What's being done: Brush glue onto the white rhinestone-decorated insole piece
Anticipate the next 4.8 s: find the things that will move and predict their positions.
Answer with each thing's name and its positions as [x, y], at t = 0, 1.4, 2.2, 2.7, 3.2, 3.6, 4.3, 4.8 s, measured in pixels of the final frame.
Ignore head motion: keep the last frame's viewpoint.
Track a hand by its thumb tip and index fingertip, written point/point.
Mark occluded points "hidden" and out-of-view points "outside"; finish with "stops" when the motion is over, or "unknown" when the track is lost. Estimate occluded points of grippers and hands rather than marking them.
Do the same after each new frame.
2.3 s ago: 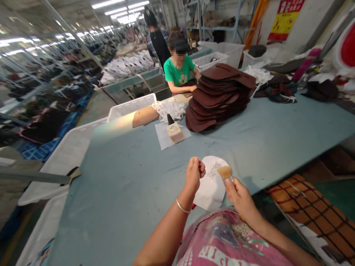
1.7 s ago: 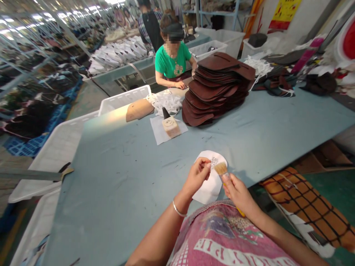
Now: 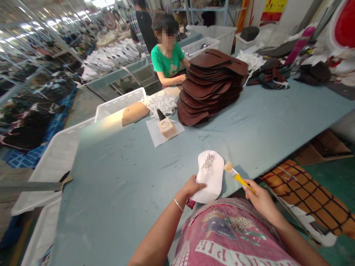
white rhinestone-decorated insole piece: [208, 177] [235, 194] [238, 195] [238, 194] [236, 195] [235, 195] [234, 192] [232, 190]
yellow-handled brush: [240, 179] [249, 172] [258, 163] [262, 158] [249, 171] [265, 159] [243, 176] [257, 160]
left hand: [207, 185]/[203, 180] [234, 201]/[234, 192] [235, 201]/[236, 193] [233, 202]/[235, 194] [232, 202]/[235, 193] [231, 202]/[233, 194] stops
right hand: [245, 188]/[243, 183] [262, 144]/[263, 163] [260, 151]/[262, 169] [263, 148]/[263, 167] [262, 148]/[266, 164] [266, 149]/[266, 166] [258, 150]/[261, 168] [257, 149]/[260, 166]

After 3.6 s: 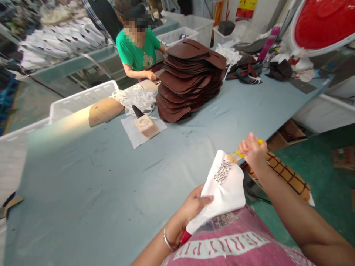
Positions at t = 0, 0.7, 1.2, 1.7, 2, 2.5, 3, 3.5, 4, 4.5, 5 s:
white rhinestone-decorated insole piece: [220, 190] [218, 187] [217, 186] [218, 191] [219, 192] [210, 188] [215, 188] [219, 191] [216, 185] [217, 187] [220, 190]
yellow-handled brush: [245, 151] [226, 171] [238, 153] [236, 153] [239, 151] [246, 150] [232, 153] [225, 167] [246, 143] [233, 158] [233, 152]
right hand: [245, 141]/[246, 158] [238, 143]/[242, 160] [237, 143]/[241, 158] [237, 144]/[240, 161] [239, 142]/[244, 159] [263, 123]/[263, 143] [241, 135]/[238, 148] [234, 143]/[239, 159] [254, 125]/[252, 141] [238, 137]/[237, 150] [236, 135]/[243, 149]

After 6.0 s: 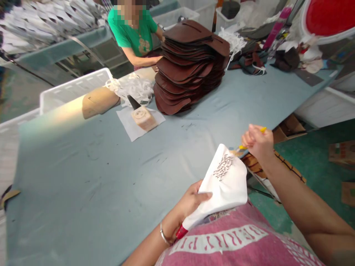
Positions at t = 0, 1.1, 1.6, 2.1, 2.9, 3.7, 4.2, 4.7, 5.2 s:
white rhinestone-decorated insole piece: [220, 185] [221, 186] [222, 185] [222, 186] [218, 182] [219, 185] [217, 181] stops
yellow-handled brush: [247, 143] [228, 159] [235, 156] [240, 149] [247, 142] [232, 154] [249, 137] [231, 148] [250, 128]
left hand: [215, 195]/[217, 185] [215, 196]/[218, 187] [217, 196]/[219, 187] [215, 195]/[218, 185] [214, 191]/[215, 181] [214, 194]/[215, 184] [212, 190]/[214, 178] stops
right hand: [242, 134]/[249, 149] [231, 142]/[240, 155] [233, 144]/[243, 156] [236, 138]/[245, 150] [253, 124]/[248, 131] [238, 132]/[241, 148] [281, 114]/[264, 122] [246, 122]/[241, 135] [253, 108]/[255, 120]

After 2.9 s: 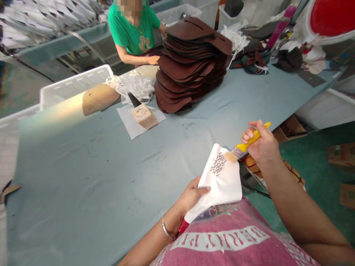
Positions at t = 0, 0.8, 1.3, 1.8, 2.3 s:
yellow-handled brush: [247, 143] [232, 154] [249, 137] [231, 148] [251, 129]
right hand: [254, 124]/[249, 131] [238, 132]/[241, 148] [282, 115]/[265, 122] [247, 122]/[241, 135] [254, 109]/[256, 121]

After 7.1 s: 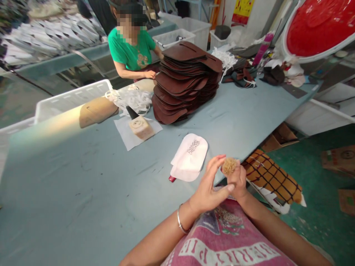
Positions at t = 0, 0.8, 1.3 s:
yellow-handled brush: [224, 183] [217, 186] [221, 188]
left hand: [234, 186]/[228, 160] [220, 192]/[210, 193] [228, 199]/[218, 197]

